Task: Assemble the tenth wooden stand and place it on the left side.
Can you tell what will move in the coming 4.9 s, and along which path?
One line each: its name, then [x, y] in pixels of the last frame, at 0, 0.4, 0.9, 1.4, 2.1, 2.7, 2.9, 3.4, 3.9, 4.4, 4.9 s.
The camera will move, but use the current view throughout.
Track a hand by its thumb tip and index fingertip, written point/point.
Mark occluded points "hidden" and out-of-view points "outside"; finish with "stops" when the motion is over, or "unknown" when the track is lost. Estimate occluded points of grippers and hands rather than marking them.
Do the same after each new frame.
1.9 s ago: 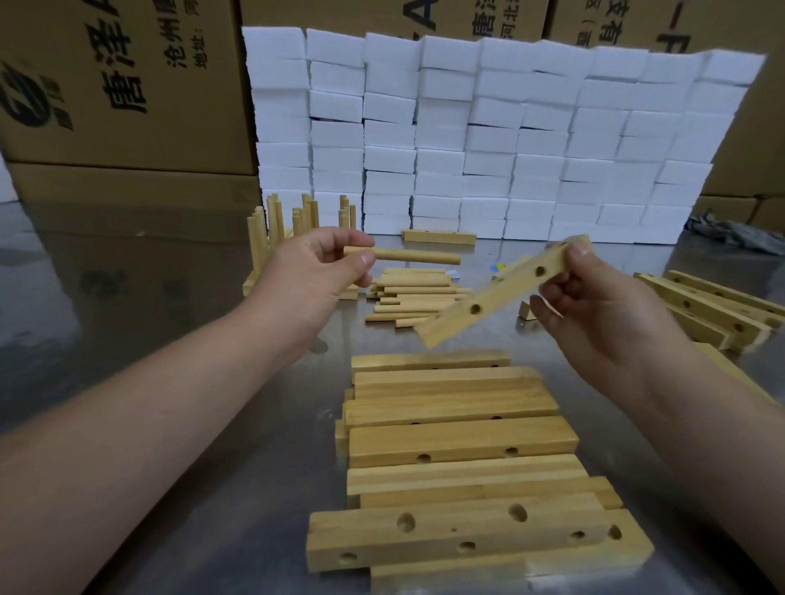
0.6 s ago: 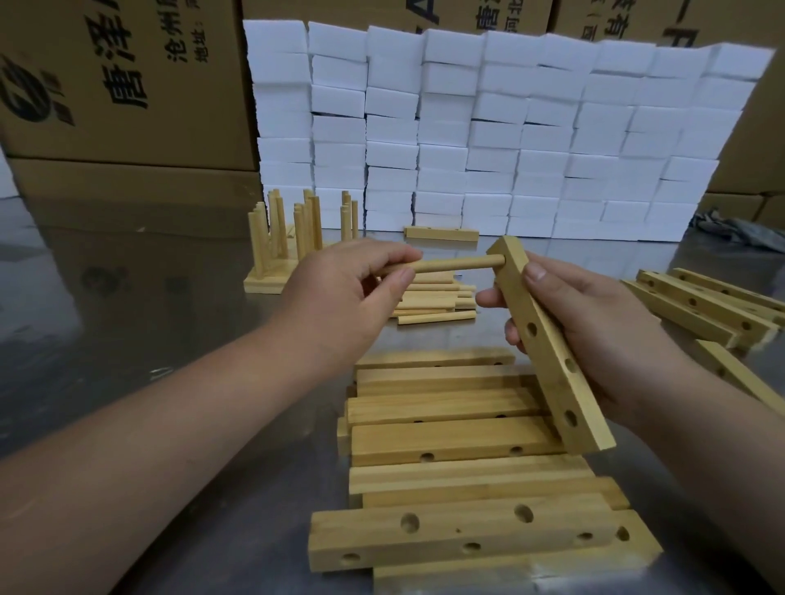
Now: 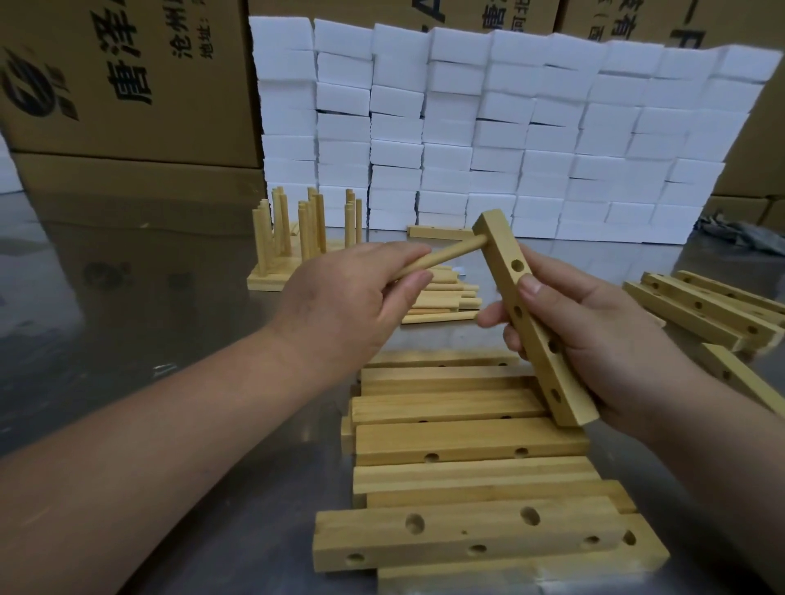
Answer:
drilled wooden bar: [534, 317] [540, 322] [538, 326] [533, 315] [538, 257] [543, 260] [546, 261] [542, 265] [538, 269] [527, 277] [522, 279]
wooden dowel: [437, 256] [434, 260] [436, 263] [433, 254] [454, 199] [461, 205] [464, 207] [465, 214] [469, 213] [452, 231] [448, 232]
wooden dowel: [439, 317] [439, 317] [439, 317] [439, 317] [439, 317] [434, 327] [425, 328] [407, 338] [408, 340] stops
left hand: [428, 266]/[434, 240] [421, 257]/[432, 267] [422, 253]/[441, 277] [412, 241]/[435, 268] [386, 282]/[436, 311] [389, 290]/[411, 332] [391, 288]/[404, 342] [391, 321]/[375, 322] [397, 331]/[399, 349] [399, 352]/[404, 353] [388, 335]/[394, 339]
right hand: [521, 281]/[482, 236] [524, 282]/[474, 234] [508, 283]/[478, 235] [513, 273]/[496, 223] [555, 262]/[523, 302] [560, 274]/[538, 289] [563, 283]/[538, 292] [555, 292]/[534, 297] [548, 300]/[538, 288] [537, 305]/[522, 298] [530, 304]/[513, 282]

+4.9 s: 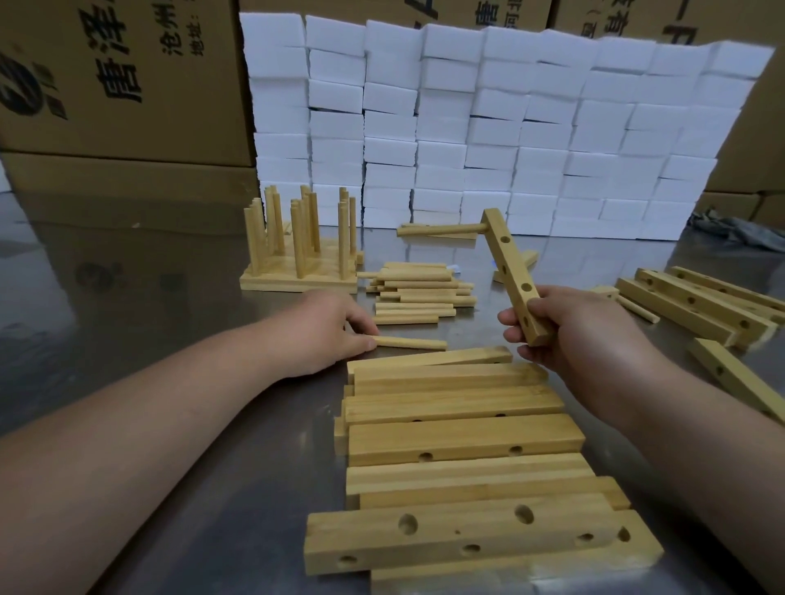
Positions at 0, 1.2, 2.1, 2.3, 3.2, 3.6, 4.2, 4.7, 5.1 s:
drilled wooden bar: [516, 276] [495, 247] [500, 251] [495, 248] [537, 236] [565, 246] [544, 242] [536, 241] [536, 236]
wooden dowel: [442, 229] [410, 179] [406, 186] [393, 188] [456, 174] [499, 175] [479, 169] [467, 170] [462, 157]
wooden dowel: [405, 342] [433, 252] [444, 259] [437, 256] [468, 237] [500, 223] [476, 217] [469, 220] [464, 215]
wooden dowel: [405, 320] [405, 320] [405, 320] [405, 320] [405, 320] [397, 322] [467, 277] [486, 300] [483, 293]
left hand: [383, 334]/[388, 338] [403, 255]/[415, 241] [430, 270]/[428, 249] [418, 251]/[424, 243] [366, 249]/[398, 264] [376, 329]/[379, 335] [427, 278]/[444, 289] [448, 300]/[474, 296] [447, 287]/[471, 272]
right hand: [525, 301]/[507, 279] [504, 291]/[483, 228] [506, 277]/[488, 214] [504, 278]/[484, 208] [541, 257]/[550, 204] [559, 277]/[543, 241] [529, 271]/[542, 220] [523, 268]/[527, 216] [529, 260]/[529, 208]

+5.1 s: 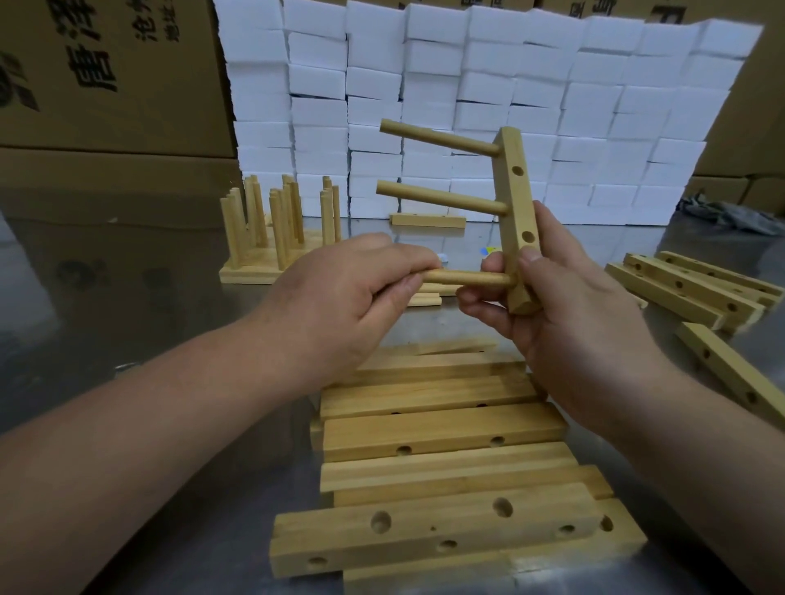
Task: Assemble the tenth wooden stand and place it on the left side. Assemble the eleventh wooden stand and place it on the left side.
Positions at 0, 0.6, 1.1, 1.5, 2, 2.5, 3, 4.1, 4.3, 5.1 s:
drilled wooden bar: [518, 220] [503, 215] [522, 212] [470, 270] [393, 267] [244, 268] [258, 286] [254, 268] [238, 274] [238, 274]
wooden dowel: [439, 137] [429, 126] [449, 132] [390, 169] [332, 191] [192, 203] [204, 242] [222, 232] stops
wooden dowel: [442, 198] [431, 200] [457, 194] [469, 177] [415, 188] [262, 209] [262, 242] [274, 222] [274, 232] [274, 232]
wooden dowel: [456, 277] [446, 285] [464, 265] [577, 190] [503, 185] [320, 214] [314, 241] [323, 223] stops
left hand: [424, 273]/[451, 258] [449, 274]/[464, 278] [429, 235]/[452, 231] [370, 240]/[364, 190] [374, 272]/[380, 247] [225, 263]/[227, 250] [234, 288]/[219, 282] [332, 270]/[335, 273] [384, 291]/[385, 273] [375, 294]/[378, 295]
right hand: [511, 244]/[511, 190] [503, 255]/[514, 174] [530, 241]/[531, 195] [534, 255]/[541, 283] [553, 224]/[509, 275] [552, 258]/[521, 273] [524, 279]/[507, 280] [513, 284]/[500, 290] [520, 286]/[502, 288] [471, 311]/[447, 308]

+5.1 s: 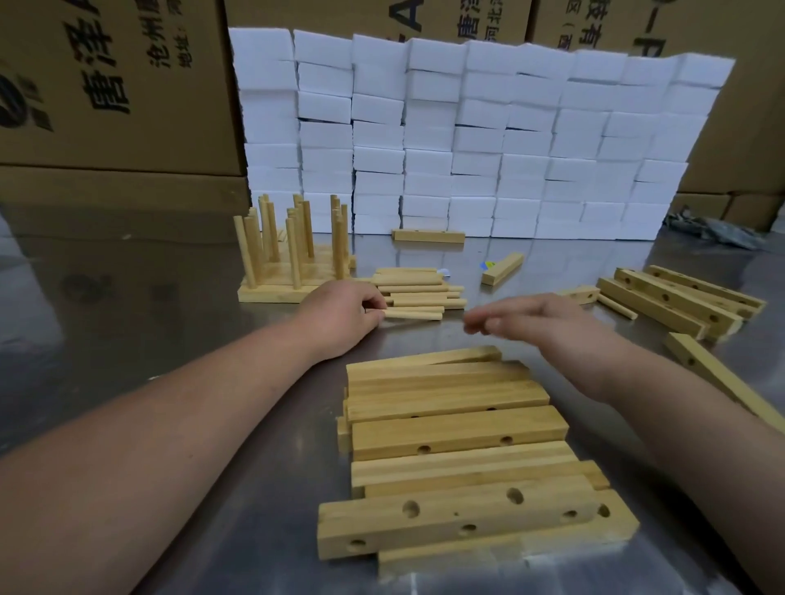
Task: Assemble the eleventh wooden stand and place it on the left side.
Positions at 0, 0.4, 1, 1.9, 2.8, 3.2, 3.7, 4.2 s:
drilled wooden bar: [424, 357] [423, 358] [434, 348] [459, 298] [457, 293] [455, 296] [480, 291] [477, 280]
wooden dowel: [406, 315] [407, 312] [389, 282] [363, 292] [371, 295] [370, 287] [386, 283] [387, 271]
left hand: [384, 308]/[387, 309] [384, 307]/[388, 310] [363, 281]/[368, 284] [341, 281]/[354, 276] [363, 290]/[370, 288] [364, 277]/[377, 276] [380, 279]/[398, 270] [368, 264]/[395, 279]
right hand: [477, 324]/[456, 322] [469, 345]/[455, 359] [475, 339]/[453, 348] [484, 310]/[479, 282] [490, 306]/[477, 288] [473, 305]/[473, 301] [493, 292]/[464, 265] [489, 285]/[463, 256]

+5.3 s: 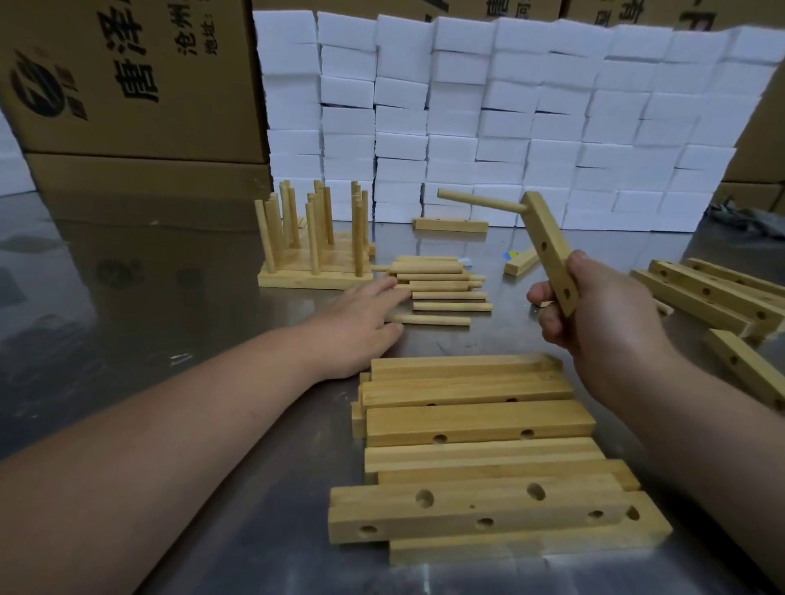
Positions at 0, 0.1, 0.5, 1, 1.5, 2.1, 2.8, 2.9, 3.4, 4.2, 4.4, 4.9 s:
drilled wooden bar: [551, 252] [555, 251] [554, 256] [515, 258] [512, 259] [513, 246] [585, 214] [598, 227] [581, 241] [555, 234] stops
wooden dowel: [482, 201] [489, 193] [509, 191] [428, 196] [418, 206] [415, 195] [518, 139] [544, 150] [524, 175] [485, 162] [490, 167] [486, 159]
wooden dowel: [430, 320] [432, 329] [439, 281] [454, 265] [448, 264] [457, 261] [512, 207] [532, 209] [518, 225] [487, 222] [489, 223] [484, 219]
wooden dowel: [451, 307] [451, 307] [451, 307] [451, 307] [451, 307] [451, 307] [451, 307] [451, 307] [442, 330] [501, 288] [504, 291] [498, 298]
left hand: [404, 317]/[412, 284] [403, 320]/[414, 300] [411, 287]/[416, 293] [413, 276]/[436, 246] [411, 265]/[433, 245] [431, 265]/[448, 267] [399, 281]/[438, 305] [397, 297]/[438, 327] [414, 312]/[426, 340] [458, 282]/[486, 265] [470, 288]/[495, 268] [484, 294]/[498, 294]
right hand: [572, 251]/[545, 261] [574, 250]/[545, 262] [551, 262]/[523, 261] [523, 276]/[485, 241] [522, 280]/[481, 238] [528, 251]/[491, 216] [591, 225]/[578, 197] [602, 231]/[587, 207] [590, 241]/[565, 228] [574, 237]/[532, 258] [572, 241]/[532, 260] [568, 242]/[527, 255]

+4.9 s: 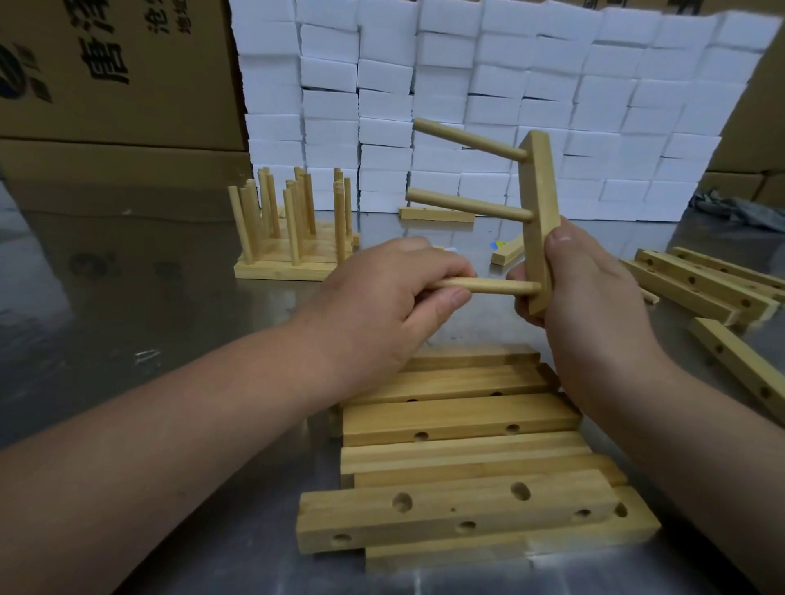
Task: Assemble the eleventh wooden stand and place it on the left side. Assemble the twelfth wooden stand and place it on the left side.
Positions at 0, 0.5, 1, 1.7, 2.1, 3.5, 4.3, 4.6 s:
drilled wooden bar: [540, 222] [551, 206] [539, 199] [500, 271] [484, 270] [297, 279] [303, 274] [304, 273]
wooden dowel: [470, 140] [466, 119] [455, 118] [384, 181] [366, 192] [235, 232] [245, 228] [246, 227]
wooden dowel: [469, 205] [469, 199] [460, 197] [482, 213] [464, 195] [289, 235] [297, 231] [298, 230]
wooden dowel: [481, 286] [489, 286] [490, 280] [618, 240] [593, 188] [340, 236] [345, 231] [346, 231]
left hand: [468, 283]/[482, 283] [478, 279]/[494, 277] [491, 250]/[491, 283] [399, 262]/[394, 176] [391, 263]/[404, 237] [244, 269]/[230, 264] [250, 263]/[238, 265] [248, 255]/[227, 266]
right hand: [556, 228]/[513, 242] [561, 225]/[513, 268] [556, 210]/[543, 169] [533, 251]/[529, 284] [560, 202]/[508, 283] [533, 246]/[493, 264] [521, 251]/[487, 270] [526, 251]/[502, 265]

